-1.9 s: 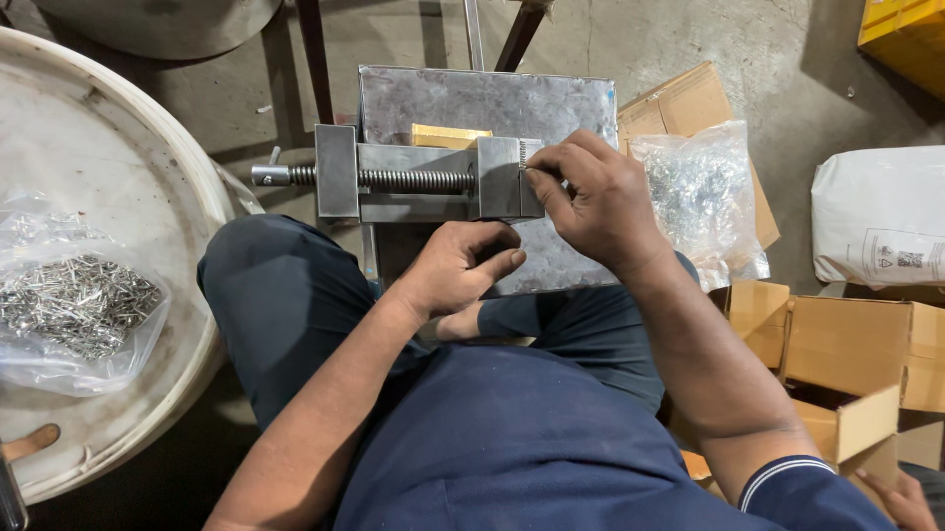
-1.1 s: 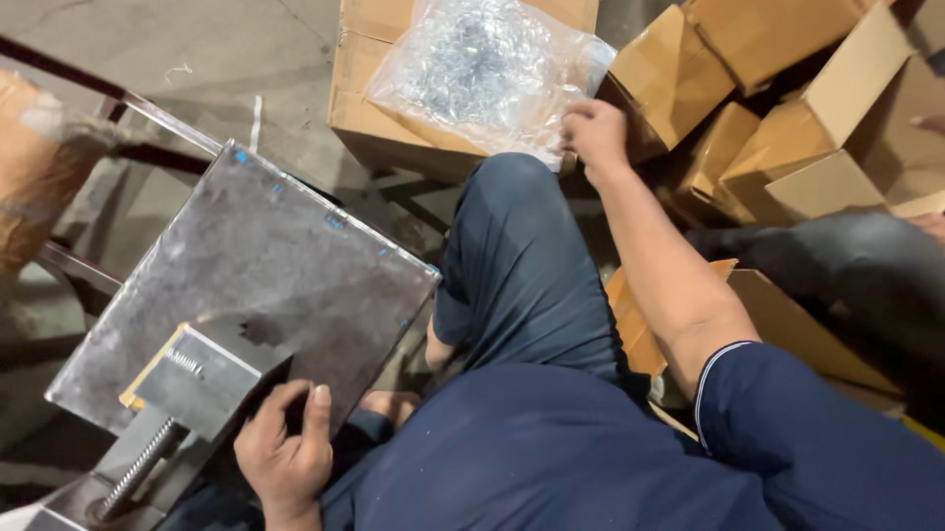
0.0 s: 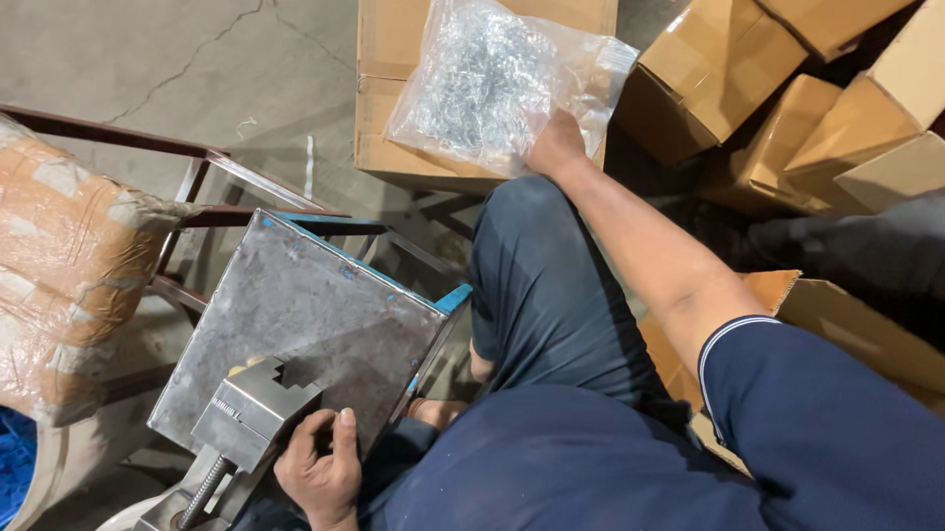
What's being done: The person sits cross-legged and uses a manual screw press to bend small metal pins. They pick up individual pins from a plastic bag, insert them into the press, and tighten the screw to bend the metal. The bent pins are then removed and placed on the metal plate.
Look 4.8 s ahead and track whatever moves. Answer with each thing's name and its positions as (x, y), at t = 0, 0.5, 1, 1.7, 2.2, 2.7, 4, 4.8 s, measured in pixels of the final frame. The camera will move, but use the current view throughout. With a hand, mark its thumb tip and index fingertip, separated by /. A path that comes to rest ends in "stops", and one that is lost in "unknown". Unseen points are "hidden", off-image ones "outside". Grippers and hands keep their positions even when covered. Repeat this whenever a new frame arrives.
handful of small metal pins: hidden (551, 148) (557, 125) (545, 110) (387, 209) (282, 330) (256, 348) (256, 348)
small metal pin: hidden hidden hidden hidden hidden hidden (331, 349) (239, 355)
left hand: (347, 410)/(332, 417) (344, 412)/(328, 417) (346, 408)/(330, 411) (332, 407)/(320, 415) (312, 397)/(301, 394) (316, 389)/(309, 381) (326, 372)/(328, 364) (311, 387)/(320, 372)
right hand: (516, 128)/(516, 112) (535, 128)/(533, 126) (561, 95)/(554, 112) (550, 77)/(545, 96) (372, 172)/(391, 187) (275, 313)/(288, 293) (297, 335)/(305, 349) (234, 374)/(234, 370)

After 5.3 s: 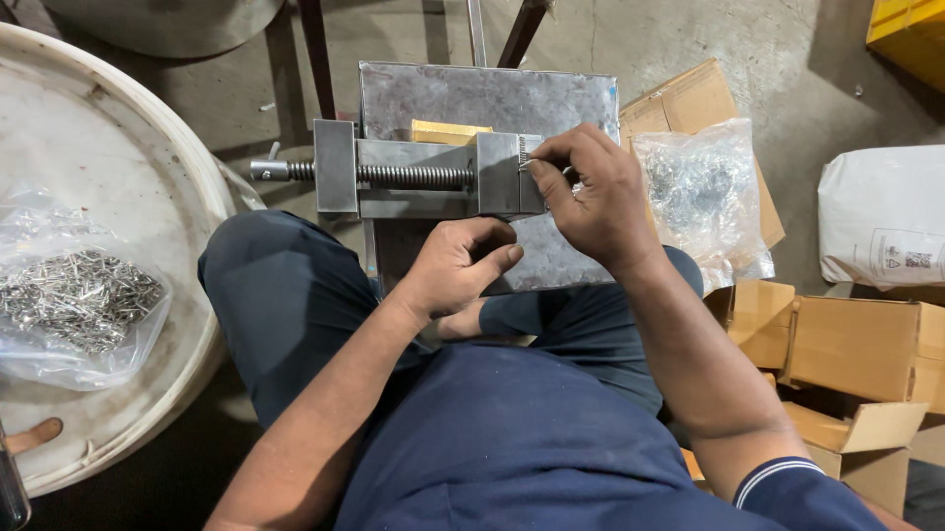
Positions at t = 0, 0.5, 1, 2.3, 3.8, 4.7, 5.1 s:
small metal pin: hidden hidden (592, 220) (579, 234) (542, 244) (524, 174) (522, 175)
left hand: (518, 253)/(516, 246) (514, 255)/(513, 244) (520, 263)/(515, 254) (518, 264)/(512, 253) (519, 270)/(518, 266) stops
right hand: (537, 165)/(541, 156) (555, 172)/(550, 159) (605, 231)/(609, 219) (586, 246)/(590, 237) (546, 239)/(551, 235) (537, 173)/(543, 170) (530, 179)/(533, 174)

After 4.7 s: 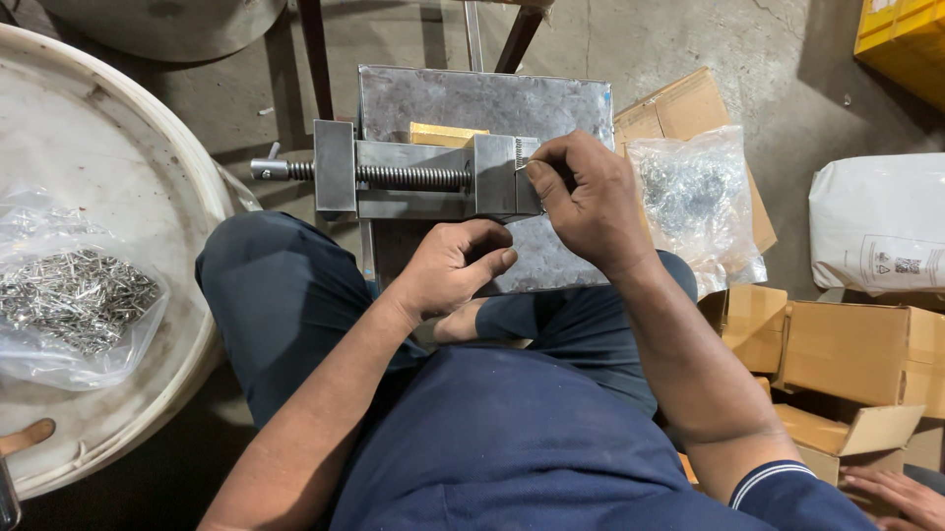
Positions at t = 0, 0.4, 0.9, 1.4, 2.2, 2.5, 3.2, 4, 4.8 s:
small metal pin: hidden hidden hidden (573, 219) (578, 224) (572, 227) (518, 250) (528, 173) (526, 175)
right hand: (535, 166)/(541, 162) (528, 172)/(531, 166) (580, 172)/(583, 163) (583, 230)/(581, 220) (588, 239)/(586, 221) (579, 241)/(576, 224) (526, 253)/(527, 251) (536, 177)/(540, 169) (539, 178)/(541, 172)

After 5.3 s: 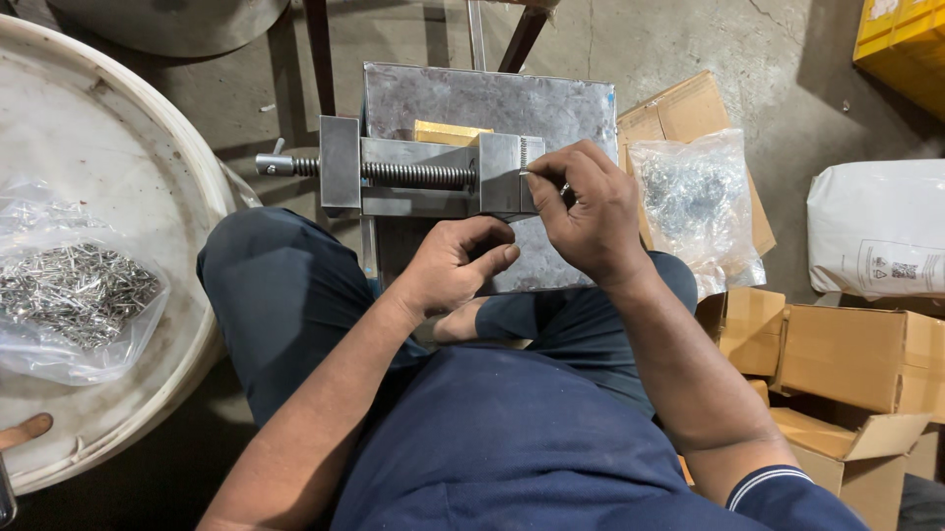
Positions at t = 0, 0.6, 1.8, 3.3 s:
small metal pin: (524, 173) (527, 172) (531, 177) (526, 262)
left hand: (516, 253)/(515, 250) (517, 255)/(515, 252) (516, 254)/(516, 241) (526, 268)/(517, 275)
right hand: (535, 177)/(536, 170) (539, 176)/(540, 169) (551, 192)/(544, 175) (537, 263)/(534, 257)

